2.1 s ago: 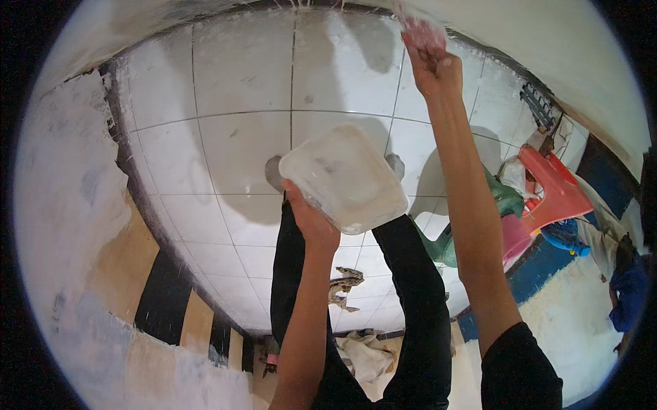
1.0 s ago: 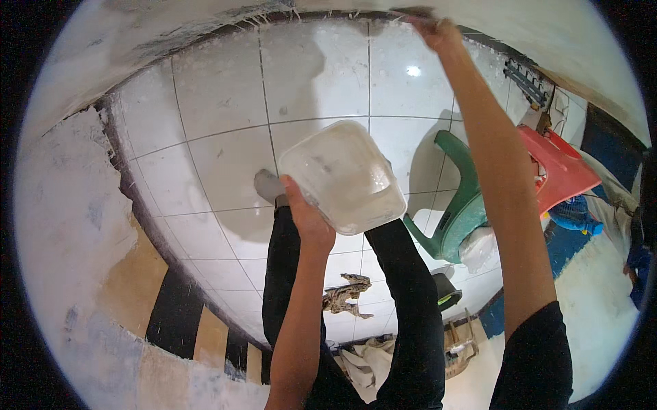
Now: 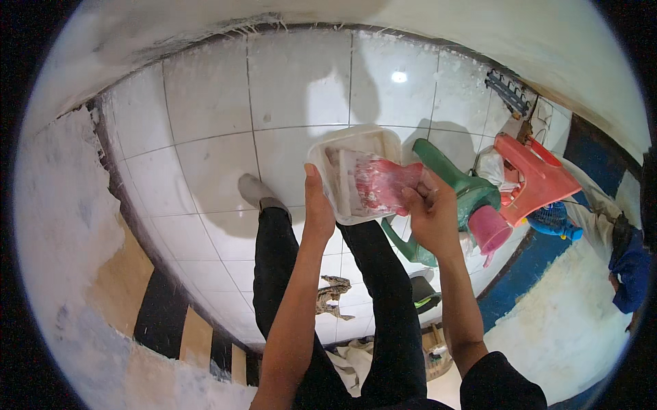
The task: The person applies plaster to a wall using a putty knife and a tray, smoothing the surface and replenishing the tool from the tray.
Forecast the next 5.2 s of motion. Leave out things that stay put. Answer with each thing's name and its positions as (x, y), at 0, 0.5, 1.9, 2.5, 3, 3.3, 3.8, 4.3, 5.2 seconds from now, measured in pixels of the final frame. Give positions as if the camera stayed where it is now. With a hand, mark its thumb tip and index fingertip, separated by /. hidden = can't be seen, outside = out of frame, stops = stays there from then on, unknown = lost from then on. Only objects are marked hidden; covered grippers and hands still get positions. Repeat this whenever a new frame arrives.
white plastic plaster tray: (354, 173) (333, 174) (324, 179) (354, 170) (353, 175) (345, 171) (347, 170) (339, 170) (292, 175)
red putty knife: (378, 183) (414, 76) (419, 48) (443, 39) (458, 36) (435, 58) (424, 46) (402, 41) (350, 34)
left hand: (302, 165)/(331, 151) (280, 170)/(297, 153) (270, 176)/(288, 157) (297, 162)/(318, 148) (297, 165)/(317, 153) (290, 164)/(313, 150) (290, 162)/(313, 148) (279, 166)/(303, 150) (234, 182)/(257, 161)
right hand: (406, 191)/(403, 174) (426, 82)/(417, 71) (429, 47)/(416, 38) (465, 39)/(453, 32) (469, 34)/(458, 28) (454, 44)/(442, 49) (438, 35)/(428, 31) (415, 35)/(408, 30) (361, 22)/(347, 21)

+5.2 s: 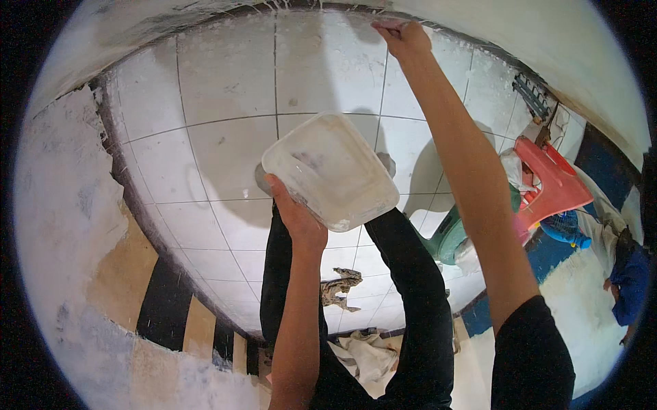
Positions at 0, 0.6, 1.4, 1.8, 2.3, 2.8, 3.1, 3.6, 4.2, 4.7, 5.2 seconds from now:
white plastic plaster tray: (331, 171) (309, 173) (287, 188) (337, 302) outside hidden hidden hidden hidden hidden (133, 237)
red putty knife: (389, 24) (356, 20) (360, 18) (432, 400) hidden hidden hidden hidden hidden hidden (179, 300)
left hand: (265, 177)/(288, 152) (241, 185)/(267, 157) (226, 202)/(250, 173) (264, 310)/(299, 265) unknown
right hand: (401, 13)/(387, 10) (367, 15)/(361, 14) (384, 15)/(365, 2) outside/(465, 400) unknown

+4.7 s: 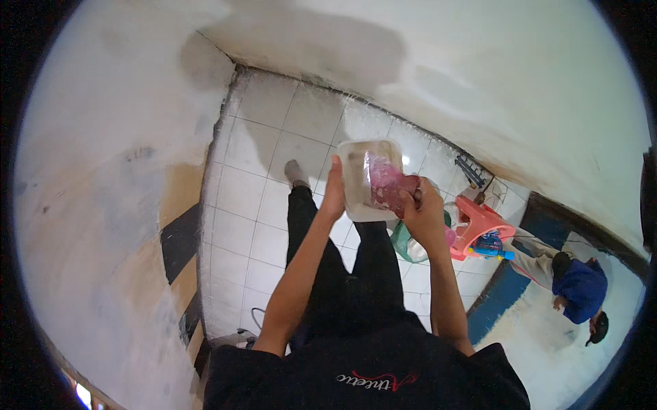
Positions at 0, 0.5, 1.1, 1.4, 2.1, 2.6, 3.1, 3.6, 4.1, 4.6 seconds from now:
white plastic plaster tray: (370, 180) (316, 134) (315, 165) (318, 162) (310, 159) (308, 155) (300, 156) (302, 154) (303, 155) hidden
red putty knife: (386, 183) (349, 141) (345, 93) (346, 95) (332, 95) (325, 88) (323, 87) (318, 90) (345, 87) (352, 95)
left hand: (332, 157)/(358, 156) (287, 122)/(304, 123) (291, 158)/(304, 158) (295, 155)/(307, 154) (286, 154)/(298, 153) (283, 152)/(294, 148) (274, 154)/(285, 150) stops
right hand: (404, 194)/(409, 184) (359, 146)/(354, 140) (351, 85)/(346, 83) (350, 89)/(346, 85) (340, 91)/(332, 88) (330, 83)/(326, 79) (329, 81)/(325, 77) (323, 87)/(317, 83) (341, 88)/(339, 87) (352, 95)/(350, 92)

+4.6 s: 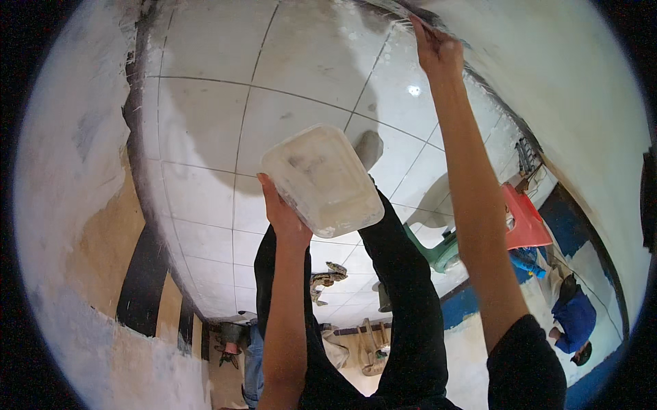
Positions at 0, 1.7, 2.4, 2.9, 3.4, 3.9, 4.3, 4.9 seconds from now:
white plastic plaster tray: hidden (334, 181) (350, 187) (378, 199) (430, 207) (425, 188) (366, 175) (377, 173)
red putty knife: (431, 25) (393, 28) (490, 118) (479, 76) (465, 222) (447, 207) (450, 85) (451, 32)
right hand: (433, 25)/(424, 15) (408, 17)/(387, 14) (498, 134)/(491, 117) (498, 86)/(484, 70) (481, 238)/(485, 223) (468, 213)/(469, 202) (465, 99)/(454, 79) (461, 35)/(450, 24)

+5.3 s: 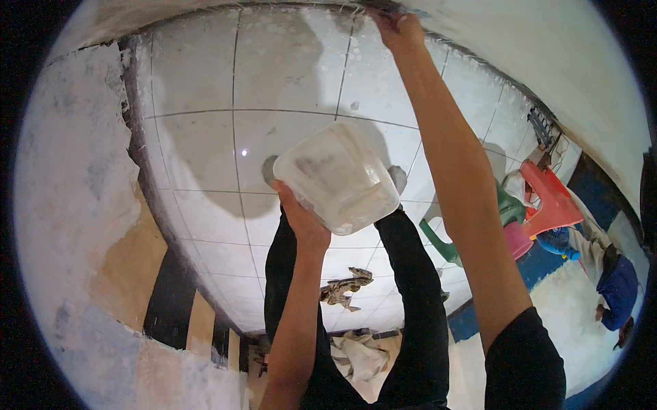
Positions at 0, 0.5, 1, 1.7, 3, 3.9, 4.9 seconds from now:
white plastic plaster tray: (336, 177) (338, 180) (339, 182) (350, 172) outside outside hidden
red putty knife: (384, 9) (417, 24) (431, 15) (485, 19) hidden hidden hidden
left hand: (272, 183)/(298, 157) (275, 185)/(299, 162) (280, 184)/(300, 160) (285, 171)/(310, 146) outside outside unknown
right hand: (409, 16)/(392, 7) (423, 22)/(417, 17) (451, 19)/(430, 6) (512, 33)/(489, 11) unknown

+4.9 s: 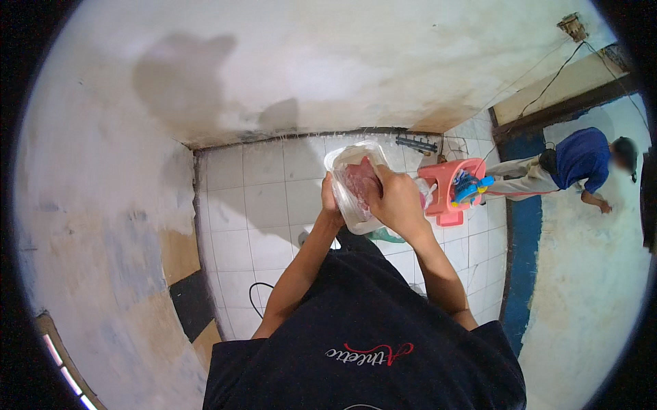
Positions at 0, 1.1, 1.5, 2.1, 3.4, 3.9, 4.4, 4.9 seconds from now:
white plastic plaster tray: (360, 187) (408, 144) (383, 154) (348, 168) (349, 164) (354, 164) (356, 163) (351, 162)
red putty knife: (360, 179) (415, 140) (399, 150) (371, 139) hidden hidden (370, 136) (364, 135)
left hand: (327, 169)/(360, 157) (387, 127)/(405, 133) (366, 139)/(378, 149) (328, 163)/(349, 161) (328, 156)/(346, 159) (334, 157)/(352, 158) (339, 154)/(354, 158) (331, 155)/(349, 156)
right hand: (370, 183)/(378, 180) (426, 137)/(426, 139) (405, 153)/(404, 151) (374, 135)/(370, 137) (373, 129)/(370, 128) (385, 130)/(382, 128) (377, 131)/(375, 131) (369, 131)/(367, 132)

